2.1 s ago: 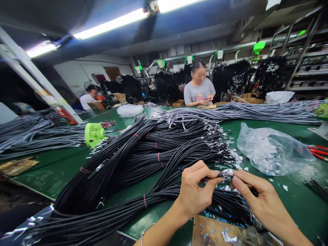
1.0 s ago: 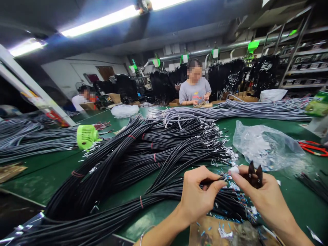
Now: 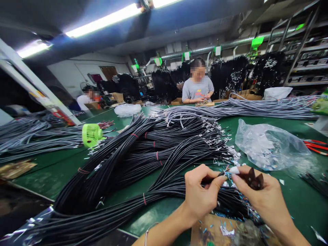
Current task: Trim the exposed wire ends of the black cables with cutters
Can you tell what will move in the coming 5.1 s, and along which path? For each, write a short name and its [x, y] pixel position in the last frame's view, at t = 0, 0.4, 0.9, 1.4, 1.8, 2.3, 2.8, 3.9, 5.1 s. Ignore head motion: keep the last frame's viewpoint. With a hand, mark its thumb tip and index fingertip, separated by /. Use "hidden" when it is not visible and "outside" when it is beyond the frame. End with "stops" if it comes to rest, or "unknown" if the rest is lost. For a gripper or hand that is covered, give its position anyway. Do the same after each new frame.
black thread snips: [254, 180] [255, 178] [249, 188] [247, 184] [245, 185] [246, 185] [248, 182] [245, 171] [244, 190]
black cable with exposed colored wires: [219, 175] [219, 174] [220, 177] [214, 170] [214, 173] [215, 171] [220, 174] [220, 174] [219, 177]
left hand: [223, 176]/[221, 182] [222, 175]/[219, 181] [227, 178]/[227, 184] [211, 172]/[212, 178] [211, 174]/[213, 181] [212, 172]/[214, 180] [217, 169]/[220, 186] [223, 176]/[225, 179] [223, 179]/[224, 183]
right hand: [231, 177]/[229, 175] [231, 175]/[231, 178] [236, 180]/[232, 181] [229, 174]/[223, 167] [226, 176]/[218, 174] [226, 175]/[219, 171] [230, 177]/[228, 174] [229, 172]/[230, 174] [244, 181]/[231, 173]

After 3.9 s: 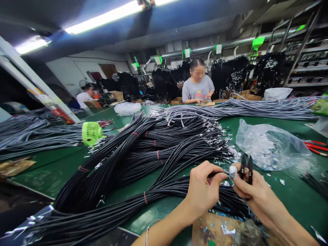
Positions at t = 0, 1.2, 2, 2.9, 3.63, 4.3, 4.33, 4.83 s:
black thread snips: [247, 171] [245, 190] [242, 176] [254, 177] [251, 185] [251, 187] stops
left hand: [224, 175]/[226, 178] [224, 179]/[225, 182] [222, 174]/[225, 186] [221, 174]/[224, 190] [218, 172]/[218, 176] [216, 175]/[219, 178] [217, 175]/[219, 178] [220, 175]/[221, 178]
right hand: [231, 171]/[232, 173] [245, 180]/[232, 173] [238, 176]/[233, 175] [238, 172]/[237, 175] [233, 176]/[227, 169] [230, 177]/[223, 172] [231, 177]/[224, 172] [233, 176]/[226, 171]

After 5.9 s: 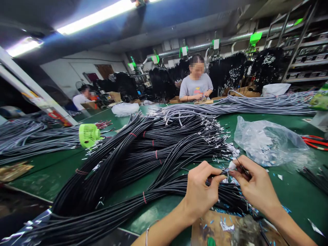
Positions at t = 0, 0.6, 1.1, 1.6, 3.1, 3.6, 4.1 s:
black thread snips: [244, 172] [255, 168] [264, 175] [267, 176] [264, 188] [256, 190] [259, 188]
left hand: [221, 172]/[223, 175] [222, 171]/[225, 186] [225, 176]/[228, 185] [225, 178]/[228, 181] [224, 173]/[225, 185] [223, 170]/[226, 186] [222, 169]/[224, 186]
right hand: [228, 170]/[235, 174] [241, 162]/[240, 167] [236, 171]/[231, 162] [237, 172]/[233, 163] [239, 176]/[236, 168] [238, 176]/[238, 167] [238, 176]/[238, 162]

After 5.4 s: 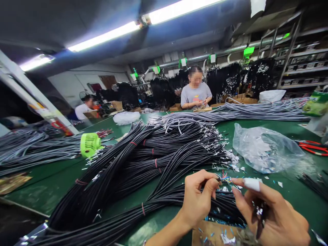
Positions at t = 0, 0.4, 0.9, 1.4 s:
black thread snips: [259, 214] [248, 215] [257, 189] [256, 186]
left hand: [216, 178]/[220, 185] [217, 183]/[221, 185] [219, 177]/[222, 193] [224, 185]/[222, 188]
right hand: [239, 189]/[239, 179] [236, 192]/[233, 182] [232, 182]/[231, 169] [228, 181]/[229, 168]

